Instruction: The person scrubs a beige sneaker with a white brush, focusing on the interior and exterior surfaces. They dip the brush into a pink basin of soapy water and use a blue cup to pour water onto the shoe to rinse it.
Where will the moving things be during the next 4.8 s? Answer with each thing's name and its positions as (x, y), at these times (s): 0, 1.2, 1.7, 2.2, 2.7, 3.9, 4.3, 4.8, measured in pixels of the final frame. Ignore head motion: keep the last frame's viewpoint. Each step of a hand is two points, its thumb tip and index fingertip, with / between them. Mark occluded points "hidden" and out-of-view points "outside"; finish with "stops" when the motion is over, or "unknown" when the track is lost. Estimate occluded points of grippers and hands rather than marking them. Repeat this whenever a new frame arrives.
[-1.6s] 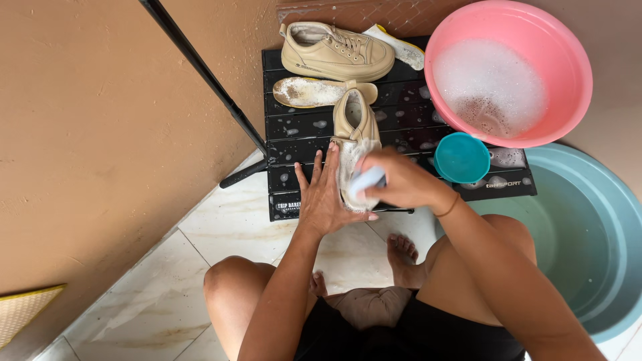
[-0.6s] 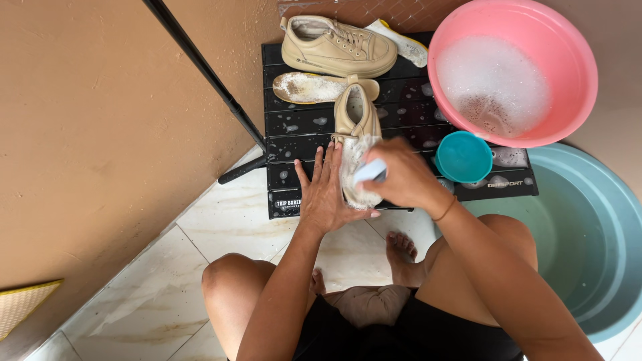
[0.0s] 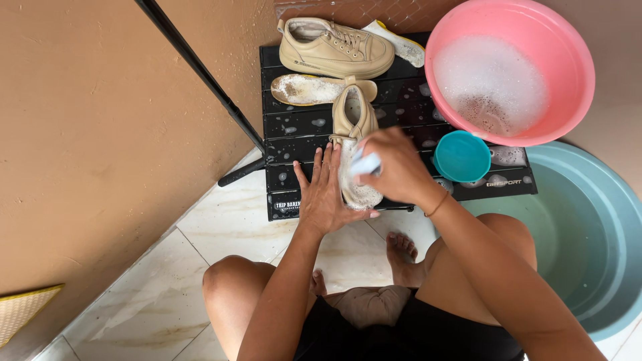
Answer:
beige sneaker: (354, 145) (355, 147) (360, 146) (351, 156) (345, 160) (346, 157) stops
white scrub brush: (365, 165) (358, 145) (392, 128) (381, 163) (373, 157) (368, 138) (357, 160) (356, 157)
left hand: (379, 215)/(339, 145) (381, 214)/(338, 148) (339, 153)/(343, 133) (347, 138)/(344, 125) (327, 162)/(328, 132) (344, 183)/(322, 146) stops
right hand: (357, 178)/(362, 162) (354, 156)/(354, 140) (380, 134)/(396, 124) (373, 177)/(384, 161) (369, 172)/(376, 155) (360, 155)/(375, 137) (351, 170)/(359, 155) (347, 168)/(357, 152)

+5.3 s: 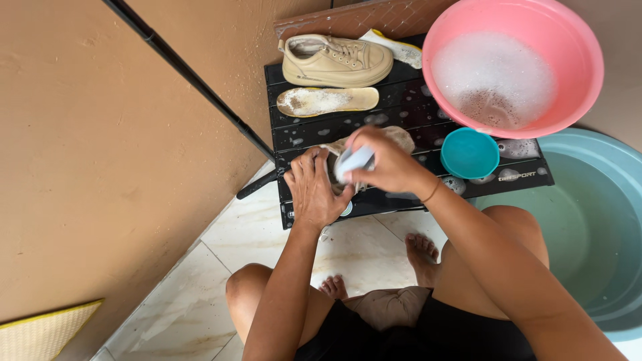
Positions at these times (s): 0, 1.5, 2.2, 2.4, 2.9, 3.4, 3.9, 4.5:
white scrub brush: (354, 162) (359, 141) (363, 140) (364, 133) (364, 133) (369, 145) (373, 173) (369, 186)
right hand: (346, 174)/(352, 156) (349, 152)/(361, 135) (353, 151)/(364, 134) (353, 143)/(367, 127) (350, 145)/(368, 125) (362, 155)/(367, 140) (366, 190)/(377, 172) (365, 205)/(375, 184)

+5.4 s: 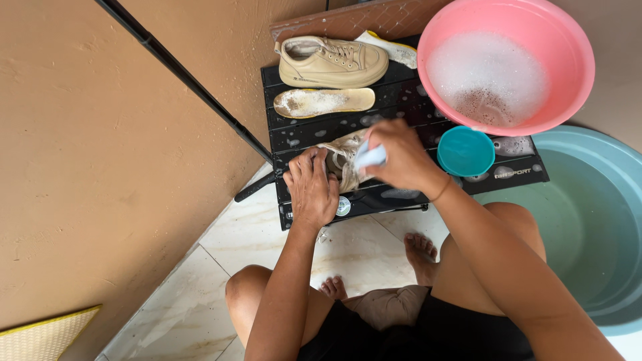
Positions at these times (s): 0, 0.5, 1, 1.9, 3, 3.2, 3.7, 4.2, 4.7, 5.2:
white scrub brush: (369, 156) (364, 170) (359, 179) (372, 138) (368, 146) (379, 133) (384, 129) (381, 136) (362, 164) (370, 144)
left hand: (331, 180)/(327, 153) (331, 184)/(327, 153) (331, 185)/(327, 152) (347, 189)/(326, 151) (349, 187)/(328, 152) (350, 187)/(329, 151) (350, 187)/(329, 151) (325, 184)/(327, 148) (329, 186)/(329, 148) (329, 187)/(331, 148)
right hand: (365, 168)/(373, 157) (357, 182)/(367, 165) (355, 198)/(363, 177) (366, 148)/(372, 135) (363, 155)/(364, 141) (374, 148)/(381, 133) (376, 144)/(387, 128) (376, 150)/(377, 130) (361, 175)/(353, 161) (367, 157)/(368, 142)

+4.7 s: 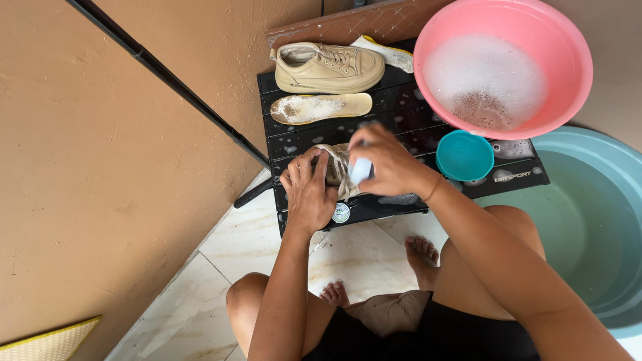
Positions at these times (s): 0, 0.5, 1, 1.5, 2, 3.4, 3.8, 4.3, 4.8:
white scrub brush: (360, 169) (368, 150) (369, 140) (360, 152) (358, 162) (359, 147) (353, 163) (376, 135) (457, 90)
left hand: (327, 192)/(326, 155) (327, 193)/(328, 155) (338, 187)/(327, 154) (341, 188)/(328, 157) (342, 189)/(328, 157) (344, 189)/(329, 156) (344, 191)/(329, 157) (339, 181)/(327, 155) (330, 189)/(319, 188)
right hand: (359, 181)/(351, 167) (364, 162)/(365, 147) (362, 153)/(371, 137) (352, 167)/(360, 150) (351, 173)/(356, 161) (355, 160)/(362, 144) (349, 175)/(353, 159) (366, 148)/(378, 132) (448, 85)/(473, 78)

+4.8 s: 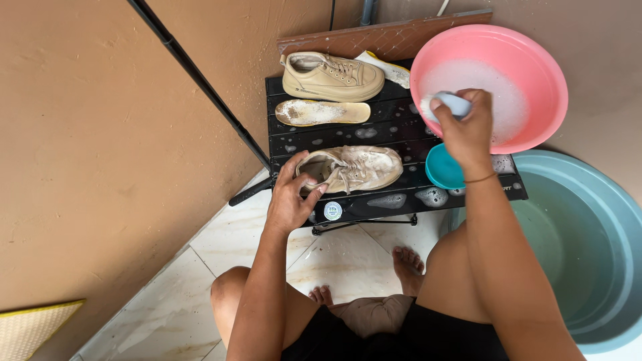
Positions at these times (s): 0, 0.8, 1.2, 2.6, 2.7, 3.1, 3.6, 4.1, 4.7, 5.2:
white scrub brush: (446, 105) (439, 115) (382, 150) (381, 147) (386, 141) (383, 152) (372, 165) (367, 154) (370, 168) (375, 167)
left hand: (324, 186)/(315, 184) (336, 190)/(328, 192) (351, 201)/(343, 191) (361, 200)/(360, 181) (363, 194)/(361, 181) (345, 174)/(338, 173) (347, 197)/(344, 183) (354, 204)/(337, 164) (349, 200)/(342, 174) (347, 197)/(342, 176)
right hand: (439, 100)/(462, 96) (429, 128)/(446, 112) (374, 161)/(384, 146) (368, 155)/(382, 143) (373, 145)/(389, 136) (373, 163)/(385, 147) (366, 182)/(367, 163) (368, 159)/(369, 143) (366, 180)/(364, 165) (371, 180)/(374, 163)

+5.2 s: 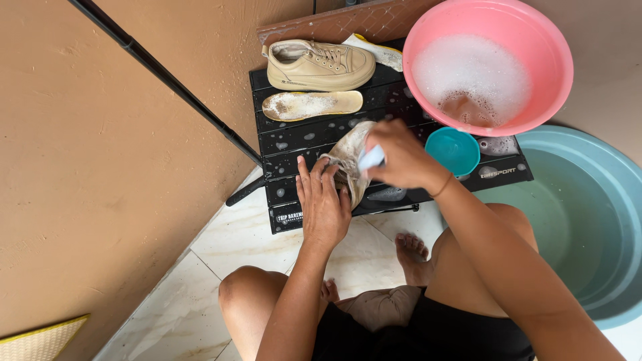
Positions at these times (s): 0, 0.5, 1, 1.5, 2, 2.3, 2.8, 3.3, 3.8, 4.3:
white scrub brush: (371, 158) (370, 156) (379, 147) (371, 152) (367, 157) (366, 156) (367, 154) (367, 158) (365, 159) (365, 170)
left hand: (343, 193)/(337, 172) (351, 197)/(342, 192) (351, 202)/(342, 188) (354, 214)/(341, 185) (353, 212)/(341, 181) stops
right hand: (367, 173)/(369, 155) (368, 169)/(370, 151) (375, 162)/(382, 144) (369, 164)/(373, 146) (363, 169)/(366, 153) (362, 167)/(367, 154) (363, 167)/(371, 152) (364, 171)/(368, 158) (362, 169)/(366, 158) (358, 184)/(358, 168)

